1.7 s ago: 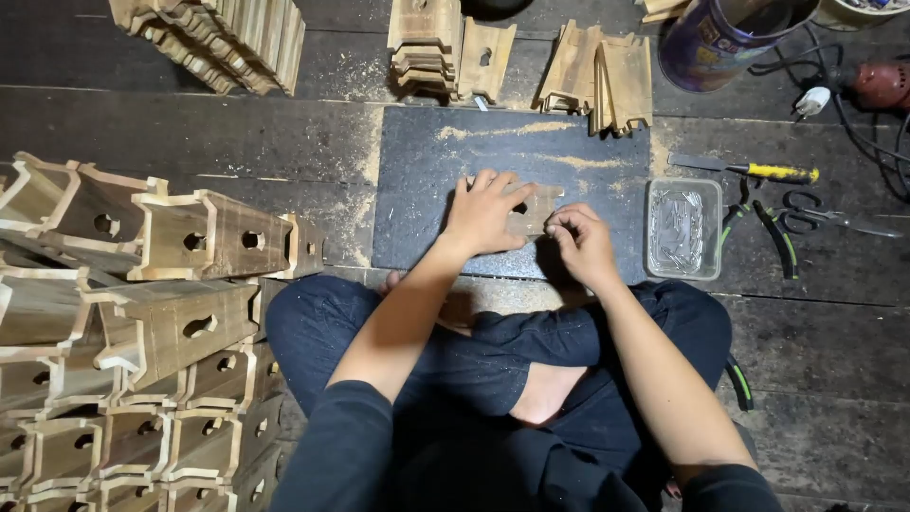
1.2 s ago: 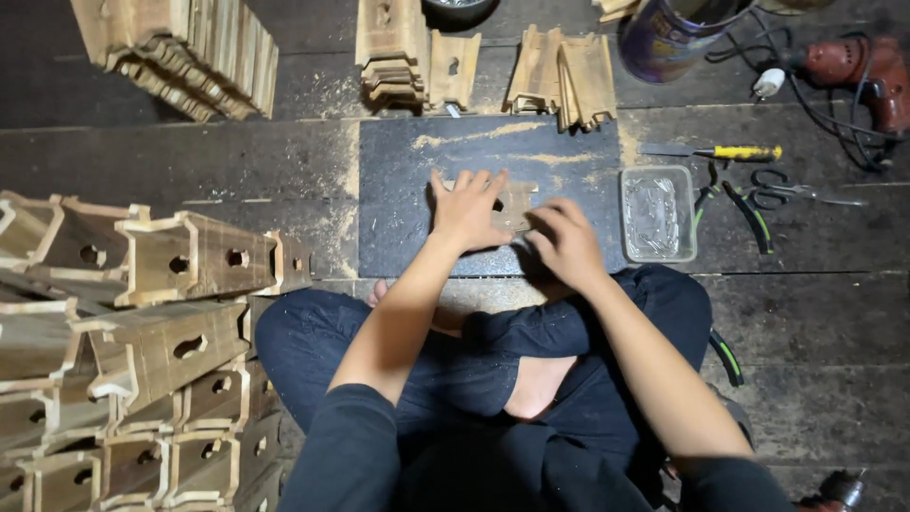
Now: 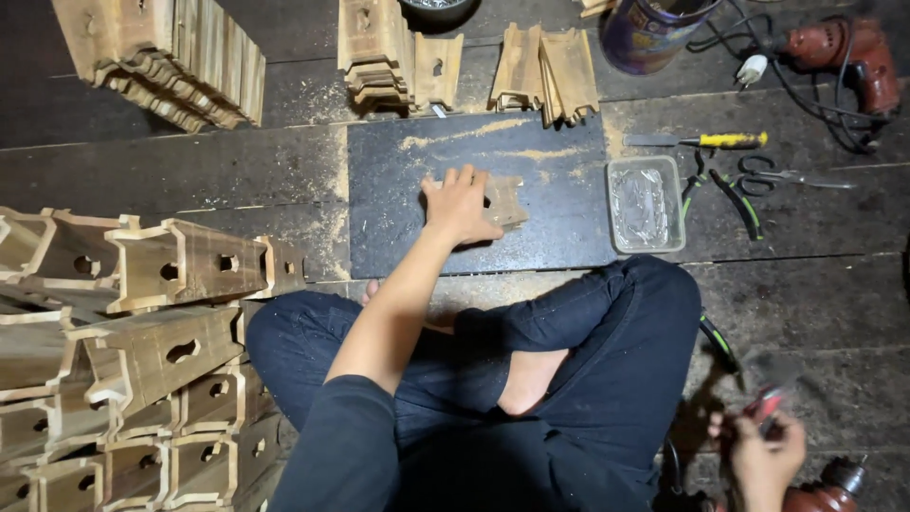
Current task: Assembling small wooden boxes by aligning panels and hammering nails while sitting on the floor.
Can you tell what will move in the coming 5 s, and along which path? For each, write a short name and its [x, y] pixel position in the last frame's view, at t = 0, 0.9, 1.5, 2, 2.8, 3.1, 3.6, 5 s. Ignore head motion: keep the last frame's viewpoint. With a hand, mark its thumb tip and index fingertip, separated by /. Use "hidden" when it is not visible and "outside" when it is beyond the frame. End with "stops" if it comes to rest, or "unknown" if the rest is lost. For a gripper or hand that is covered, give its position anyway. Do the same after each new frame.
claw hammer with red and black handle: [768, 404] [534, 238] [550, 221] [558, 218] [549, 233] [605, 279] [714, 426] [685, 432]
left hand: [502, 232]/[484, 174] [505, 237]/[483, 183] [498, 236]/[481, 182] [498, 232]/[479, 179] [499, 235]/[479, 186] [491, 250]/[486, 187] [510, 242]/[472, 181] [486, 232]/[456, 193]
right hand: [735, 414]/[764, 413] [537, 264]/[537, 243] [549, 249]/[550, 234] [555, 249]/[559, 227] [547, 260]/[553, 241] [595, 298]/[609, 279] [701, 432]/[714, 427] [659, 205]/[658, 199]

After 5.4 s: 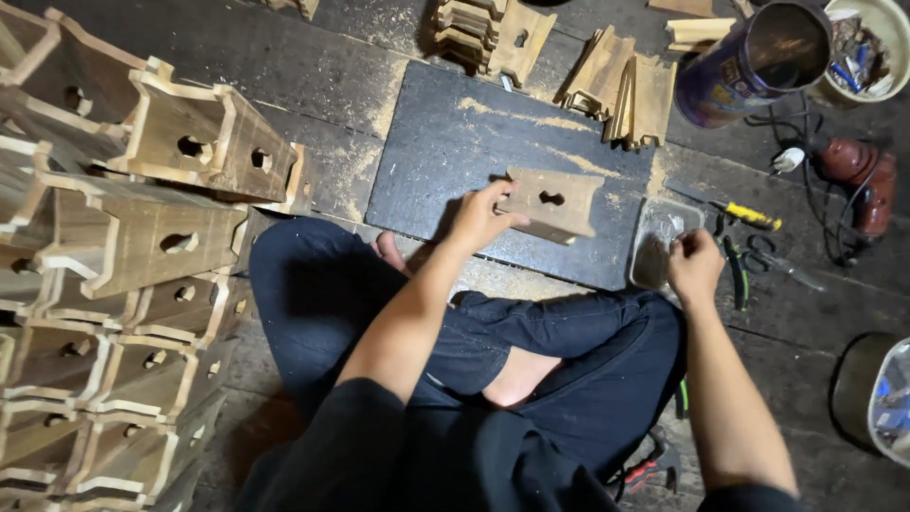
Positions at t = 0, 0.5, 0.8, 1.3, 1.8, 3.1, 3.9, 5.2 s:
small metal nail: [677, 242] hidden hidden hidden hidden hidden [572, 226] hidden
left hand: [526, 226]/[515, 192] [529, 172]/[511, 170] [528, 165]/[527, 178] [542, 170]/[524, 165] [548, 163]/[533, 170] [543, 168]/[528, 174] stops
right hand: [680, 242]/[681, 238] [606, 174]/[607, 172] [616, 176]/[617, 174] [612, 177]/[616, 178] [616, 176]/[620, 174] [571, 228]/[568, 222] [570, 227]/[573, 227] [571, 234]/[566, 226]

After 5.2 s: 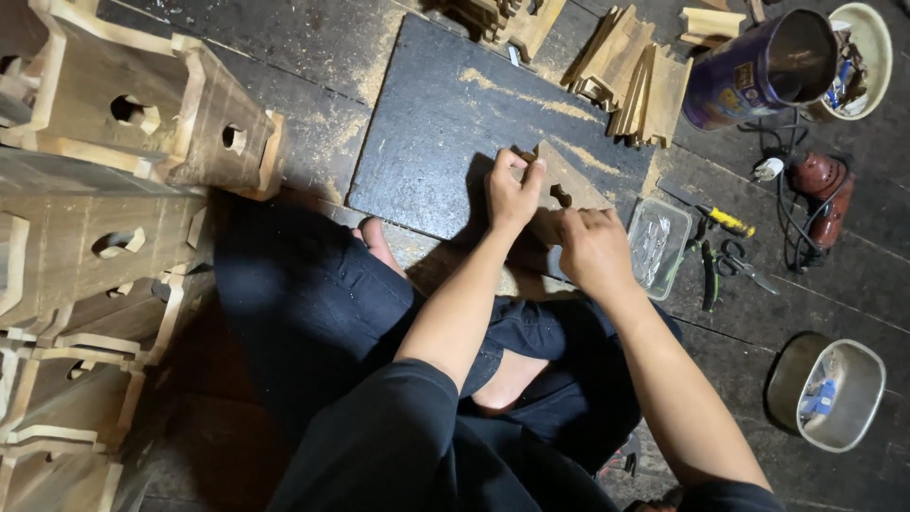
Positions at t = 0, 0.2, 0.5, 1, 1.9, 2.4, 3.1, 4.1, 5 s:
claw hammer with red and black handle: [619, 459] [619, 459] [619, 459] [615, 443] [742, 451] [654, 272] [637, 265] [640, 280] [678, 314]
left hand: [540, 163]/[524, 168] [539, 163]/[523, 167] [537, 163]/[521, 168] [531, 164]/[516, 174] [528, 165]/[514, 177] [525, 168]/[510, 176] [525, 170]/[510, 178] [526, 170]/[511, 178] [530, 180]/[517, 186]
right hand: [569, 239]/[565, 230] [569, 239]/[562, 228] [570, 242]/[579, 211] [602, 445]/[626, 426] [711, 435]/[729, 437] [606, 289]/[616, 268] [597, 286]/[594, 280] [592, 293]/[592, 283] [616, 310]/[617, 293]

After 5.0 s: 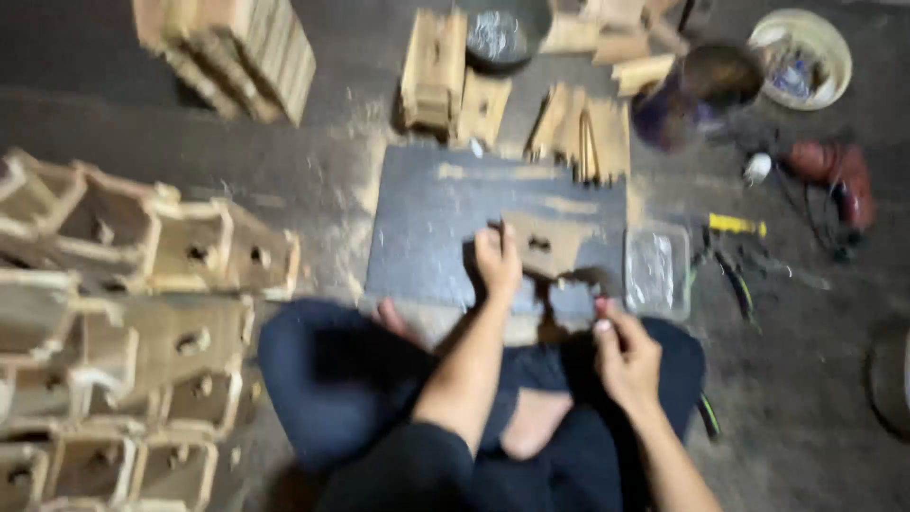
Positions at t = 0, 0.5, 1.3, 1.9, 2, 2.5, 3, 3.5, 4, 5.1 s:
small wooden box with keyhole cutouts: [542, 245] [541, 243] [525, 243] stops
claw hammer with red and black handle: [600, 302] [690, 467] [659, 486] stops
small metal nail: hidden hidden hidden hidden hidden [647, 267] [666, 259] [546, 267] hidden [530, 267]
left hand: [509, 229]/[501, 238] [528, 251]/[552, 209] [518, 290]/[505, 230] [499, 292]/[504, 229] [500, 292]/[506, 231] [500, 292]/[499, 228] [500, 287]/[502, 228] stops
right hand: [603, 323]/[601, 307] [677, 474]/[683, 477] [636, 277]/[642, 271] [633, 285]/[642, 276] [626, 287]/[638, 273] [647, 276]/[647, 266] [670, 258]/[673, 253] [556, 264]/[557, 260] [520, 267]/[520, 246] [533, 264]/[538, 259]

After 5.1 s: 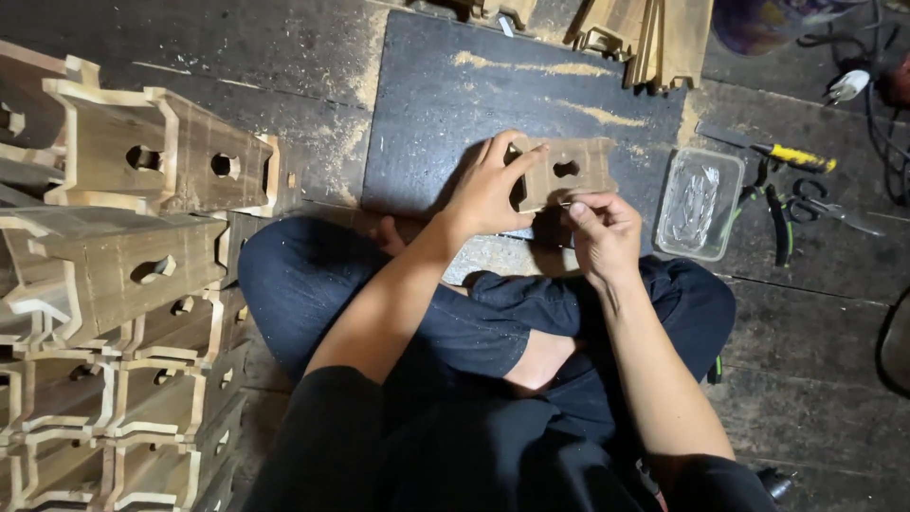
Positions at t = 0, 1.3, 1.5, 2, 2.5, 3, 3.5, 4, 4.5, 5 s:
small metal nail: hidden hidden hidden hidden [690, 182] [709, 192] [555, 202] hidden hidden hidden
left hand: [529, 221]/[542, 155] [530, 221]/[545, 153] [530, 221]/[546, 155] [530, 221]/[545, 150] [530, 222]/[535, 135] [533, 219]/[538, 133] [534, 224]/[540, 143] [533, 223]/[541, 144] [530, 221]/[542, 143] [524, 218]/[543, 154]
right hand: [570, 202]/[577, 197] [669, 203]/[671, 193] [664, 210]/[674, 184] [676, 201]/[681, 187] [689, 191]/[693, 187] [711, 186]/[726, 195] [557, 199]/[558, 202] [551, 202]/[551, 206] [547, 199]/[543, 204] [541, 214]/[546, 163]

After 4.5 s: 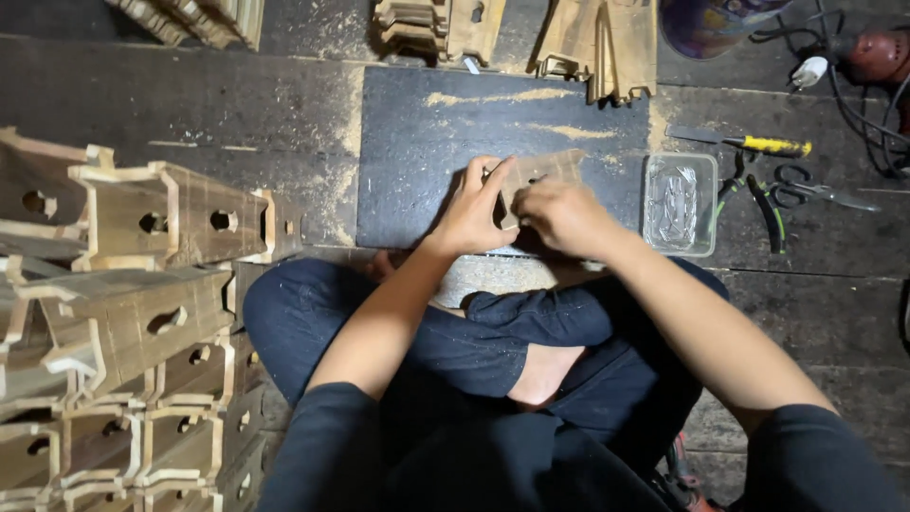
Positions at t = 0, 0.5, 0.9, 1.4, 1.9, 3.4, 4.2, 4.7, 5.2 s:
small wooden box with keyhole cutouts: [537, 181] [523, 193] [533, 185] [529, 180] [530, 182] [531, 181] [529, 181] [530, 179] [555, 192]
claw hammer with red and black handle: [677, 458] [677, 458] [677, 458] [677, 434] [680, 262] [583, 229] [556, 245] [710, 336] [702, 418]
left hand: [512, 237]/[513, 163] [509, 235]/[516, 173] [513, 236]/[522, 179] [515, 227]/[519, 177] [520, 232]/[519, 182] [514, 233]/[517, 182] [515, 230]/[520, 181] [515, 227]/[517, 158] [522, 233]/[533, 171]
right hand: [526, 214]/[522, 219] [520, 229]/[518, 181] [550, 215]/[562, 169] [661, 431]/[673, 425] [665, 305]/[695, 273] [586, 265]/[581, 241] [564, 271]/[560, 248] [701, 357]/[709, 336] [689, 410]/[694, 428]

